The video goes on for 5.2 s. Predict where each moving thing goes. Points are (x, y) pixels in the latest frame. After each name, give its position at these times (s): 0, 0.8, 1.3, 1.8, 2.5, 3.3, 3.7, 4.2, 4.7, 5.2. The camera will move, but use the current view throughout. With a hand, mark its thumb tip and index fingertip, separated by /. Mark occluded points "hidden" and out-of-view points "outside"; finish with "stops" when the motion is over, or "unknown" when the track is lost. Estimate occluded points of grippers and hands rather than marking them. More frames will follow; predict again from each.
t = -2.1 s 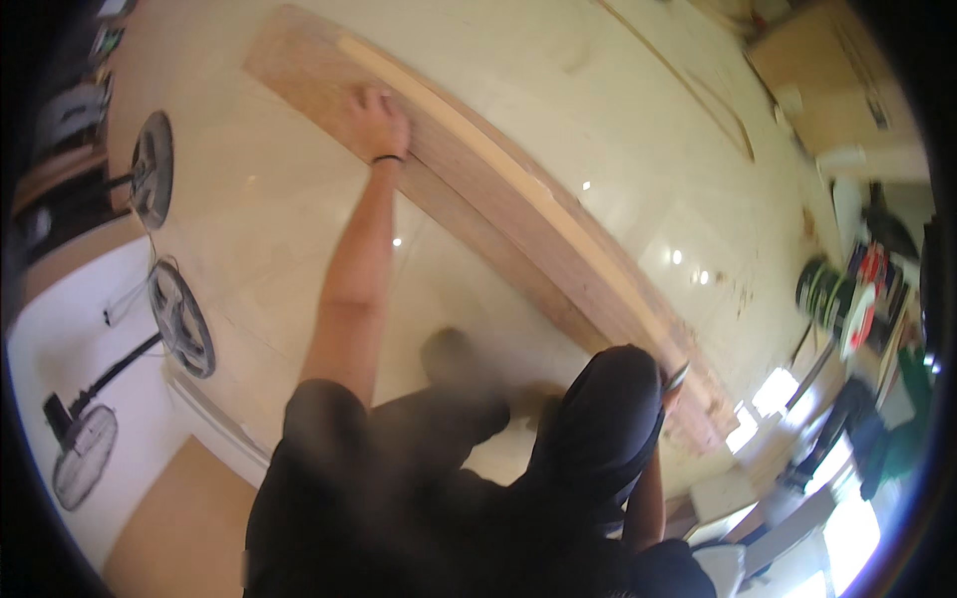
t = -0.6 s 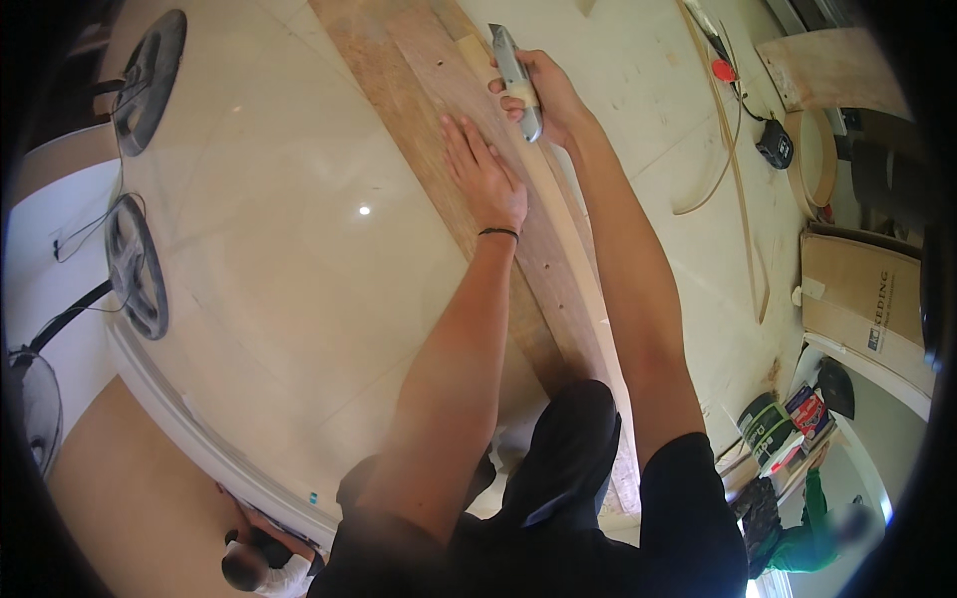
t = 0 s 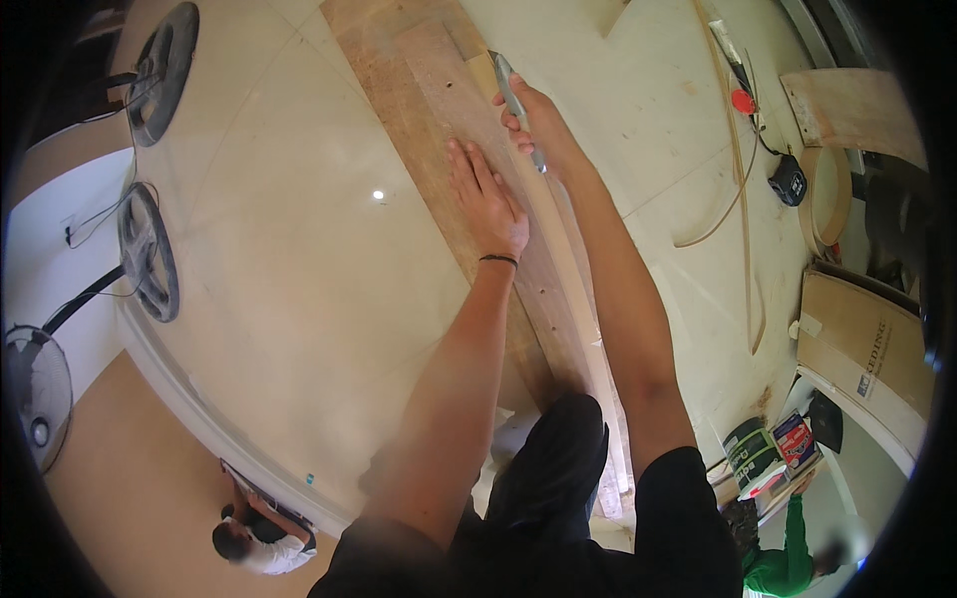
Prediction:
silver utility knife: (516, 109) (488, 83) (484, 81) (502, 121) (554, 252) (583, 343) (533, 129) (477, 75) (518, 160) (554, 248)
right hand: (512, 78)/(503, 102) (478, 88)/(496, 88) (483, 94)/(498, 85) (500, 136)/(514, 131) (550, 266)/(564, 260) (579, 355)/(592, 347) (527, 144)/(543, 142) (481, 84)/(486, 76) (489, 104)/(495, 99) (550, 264)/(564, 261)

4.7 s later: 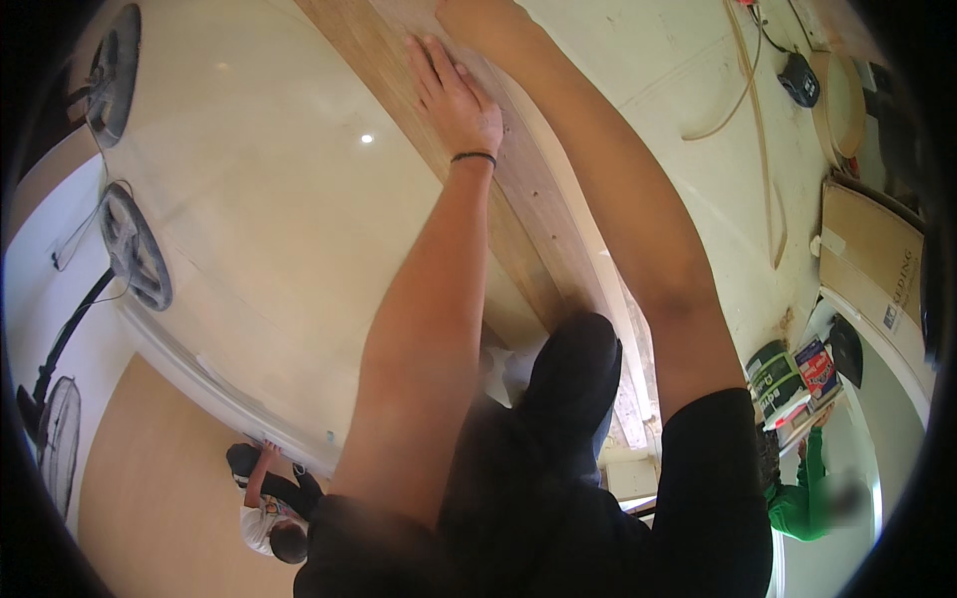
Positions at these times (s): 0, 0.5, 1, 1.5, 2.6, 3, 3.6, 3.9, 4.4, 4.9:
silver utility knife: (488, 53) (544, 145) (603, 275) (602, 210) (527, 94) (497, 58) (590, 242) (605, 270) (599, 265) (581, 277)
left hand: (460, 67)/(431, 38) (461, 65)/(431, 36) (456, 62)/(424, 33) (458, 66)/(427, 36) (460, 68)/(430, 39) (461, 66)/(430, 35) (458, 63)/(429, 32) (459, 66)/(428, 34) (449, 59)/(421, 29) (417, 20)/(394, 3)
right hand: (447, 1)/outside (540, 163)/(557, 159) (597, 285)/(610, 274) (596, 226)/(612, 216) outside (494, 73)/(512, 64) (583, 248)/(598, 242) (598, 281)/(614, 268) (574, 296)/(610, 268) (581, 292)/(604, 279)

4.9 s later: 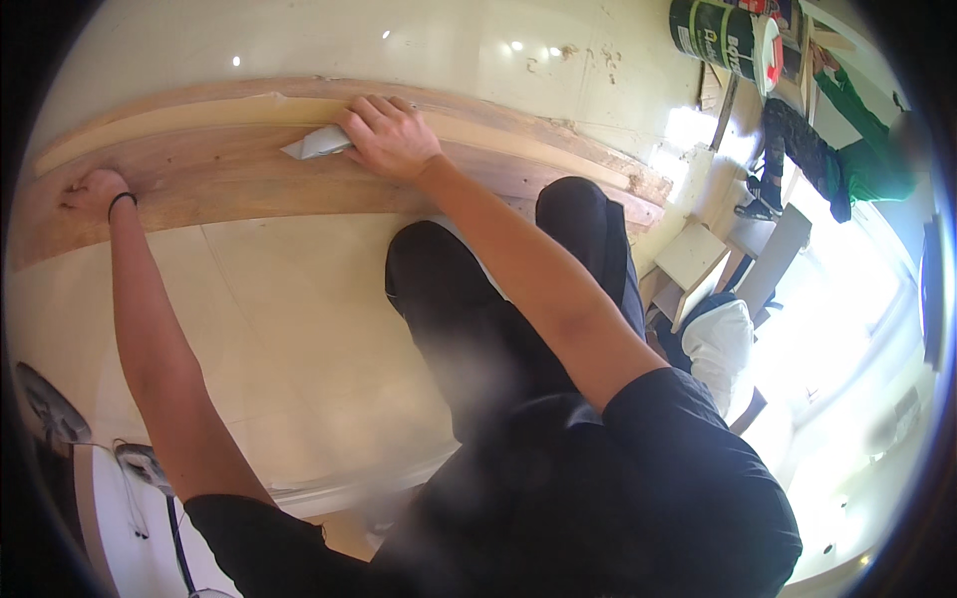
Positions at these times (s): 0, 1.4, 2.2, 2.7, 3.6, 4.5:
silver utility knife: (325, 142) (282, 113) (274, 116) (284, 114) (318, 119) (308, 115)
left hand: (76, 180)/(65, 190) (236, 155)/(197, 159) (235, 152)/(198, 158) (244, 146)/(200, 157) (238, 150)/(199, 159) (236, 151)/(199, 157)
right hand: (351, 151)/(343, 118) (295, 124)/(300, 103) (288, 122)/(285, 103) (299, 124)/(304, 103) (335, 131)/(334, 109) (318, 128)/(324, 106)

